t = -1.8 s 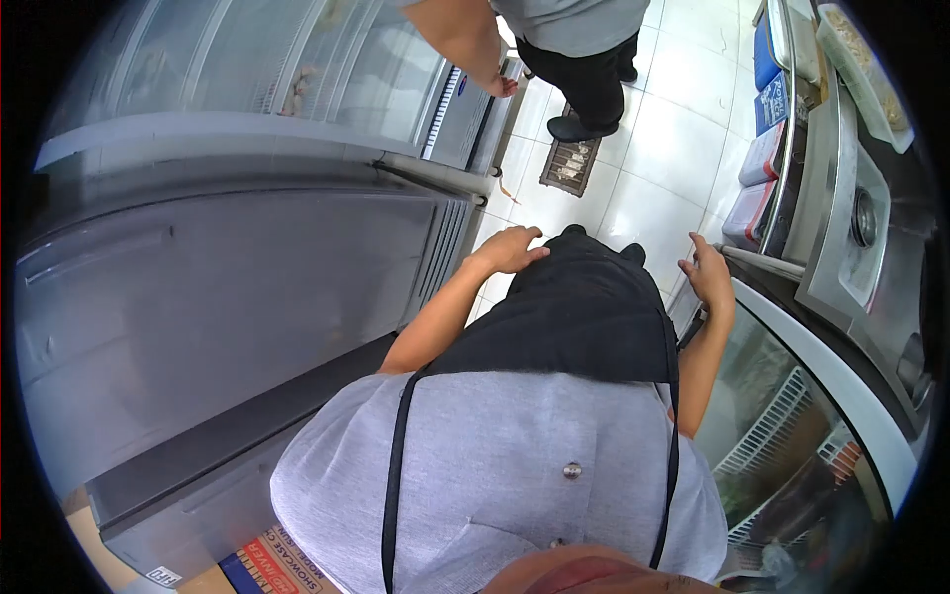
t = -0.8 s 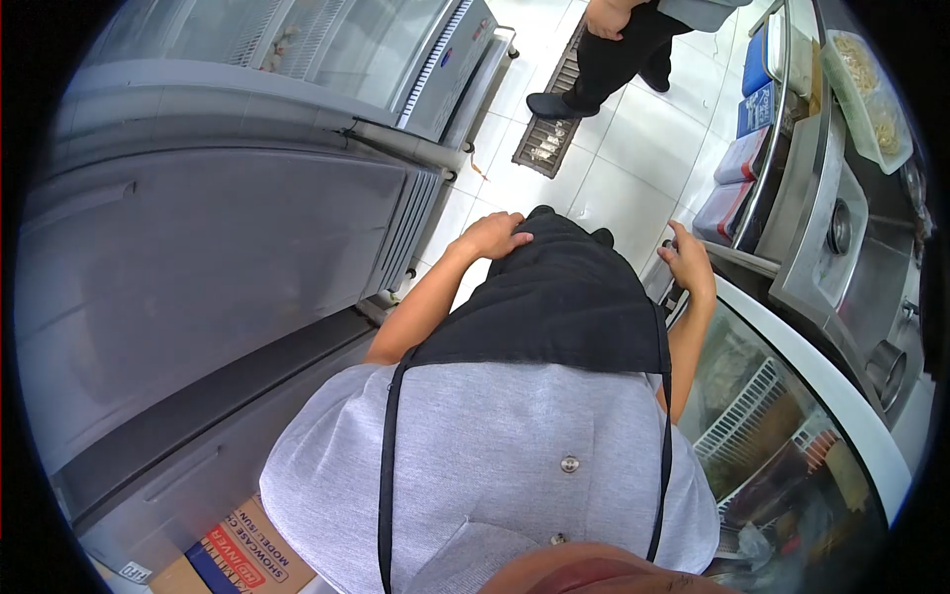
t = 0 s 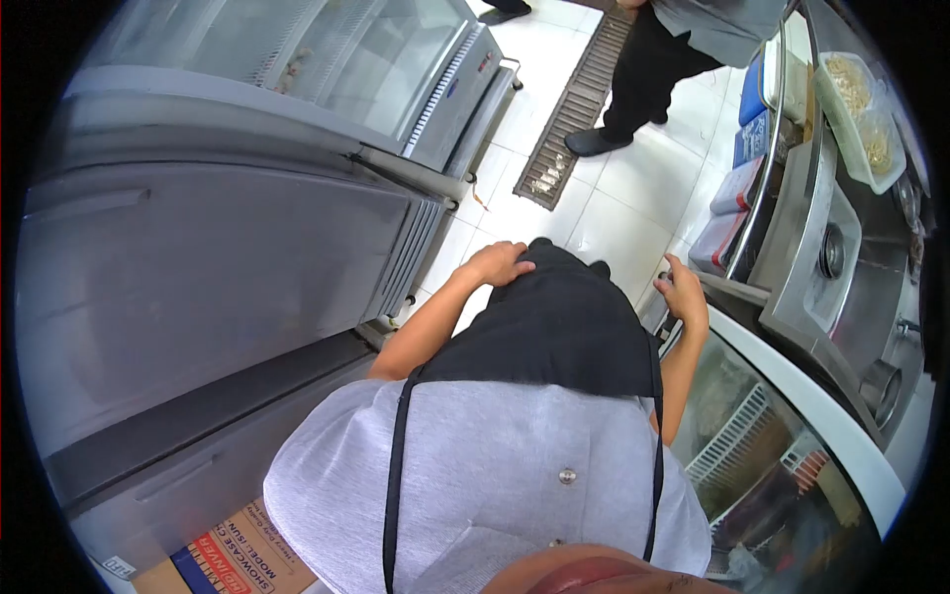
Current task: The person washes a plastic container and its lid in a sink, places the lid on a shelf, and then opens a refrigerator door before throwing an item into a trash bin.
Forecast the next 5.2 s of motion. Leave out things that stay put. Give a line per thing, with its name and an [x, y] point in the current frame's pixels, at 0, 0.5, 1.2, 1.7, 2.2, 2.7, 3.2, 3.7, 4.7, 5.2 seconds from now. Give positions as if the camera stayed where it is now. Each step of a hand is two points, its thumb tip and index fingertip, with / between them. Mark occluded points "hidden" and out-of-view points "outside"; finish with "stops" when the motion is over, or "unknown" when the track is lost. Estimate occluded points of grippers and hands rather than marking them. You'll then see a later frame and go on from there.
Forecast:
left hand: [534, 268]/[524, 253] [442, 184]/[441, 181] [121, 80]/[114, 92] [134, 77]/[129, 91] stops
right hand: [657, 286]/[668, 257] [658, 284]/[668, 255] [657, 285]/[668, 261] [664, 294]/[676, 271] [652, 287]/[662, 263] [628, 262]/[637, 239] [649, 292]/[661, 270] [646, 280]/[657, 257] stops

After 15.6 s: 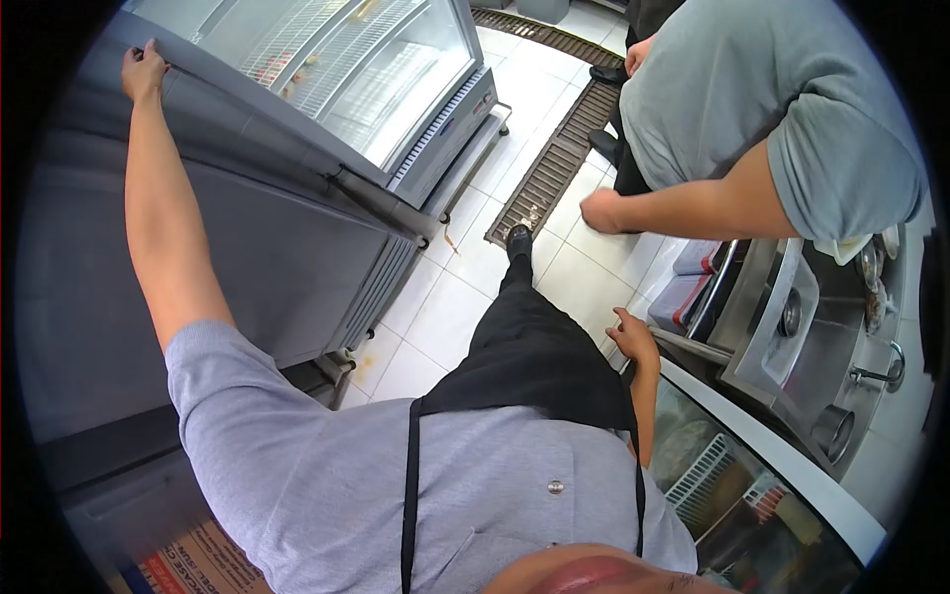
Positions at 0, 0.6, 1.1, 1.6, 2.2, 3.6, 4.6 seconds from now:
left hand: [156, 37]/[140, 47] [155, 42]/[148, 51] [155, 40]/[151, 47] [155, 41]/[152, 48] [156, 37]/[156, 42] [163, 54]/[153, 57] [198, 74]/[181, 74]
right hand: [608, 332]/[617, 311] [595, 330]/[604, 309] [585, 314]/[592, 294] [572, 308]/[578, 293] [499, 244]/[503, 239] [481, 243]/[486, 237] [566, 297]/[572, 285]

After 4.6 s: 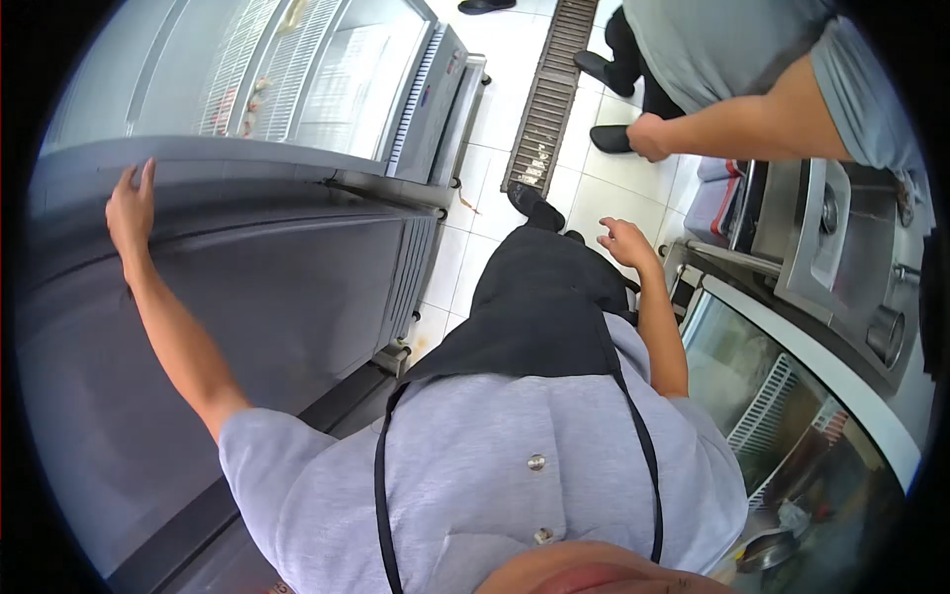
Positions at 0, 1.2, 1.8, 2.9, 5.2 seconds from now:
left hand: [145, 162]/[130, 168] [142, 202]/[133, 211] [157, 200]/[156, 212] [407, 185]/[409, 191] [577, 228]/[590, 225]
right hand: [600, 240]/[602, 225] [593, 245]/[594, 231] [602, 245]/[603, 231] [524, 71]/[521, 67] [444, 43]/[444, 54]

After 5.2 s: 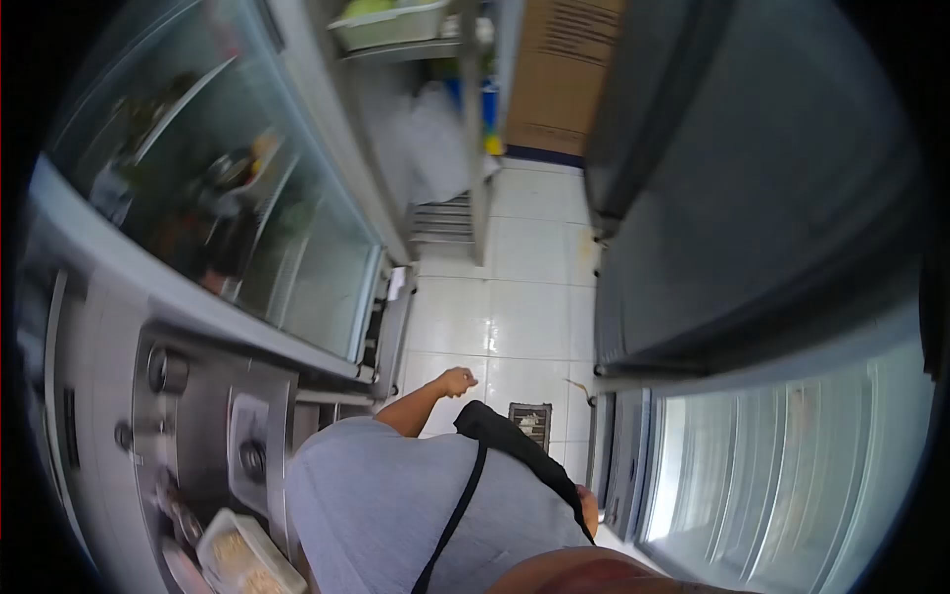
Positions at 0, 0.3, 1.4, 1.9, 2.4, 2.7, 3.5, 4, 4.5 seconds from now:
left hand: [477, 384]/[467, 390] [412, 388]/[405, 388] [483, 425]/[485, 431] [533, 440]/[534, 445] [522, 449]/[524, 453] [549, 494]/[551, 496] [524, 572]/[528, 567] [519, 552]/[526, 544] outside
right hand: [619, 514]/[618, 505] [573, 400]/[573, 393] [485, 280]/[480, 282] [465, 291]/[461, 295] [467, 320]/[461, 324] [492, 348]/[493, 348] [410, 487]/[409, 483] outside outside

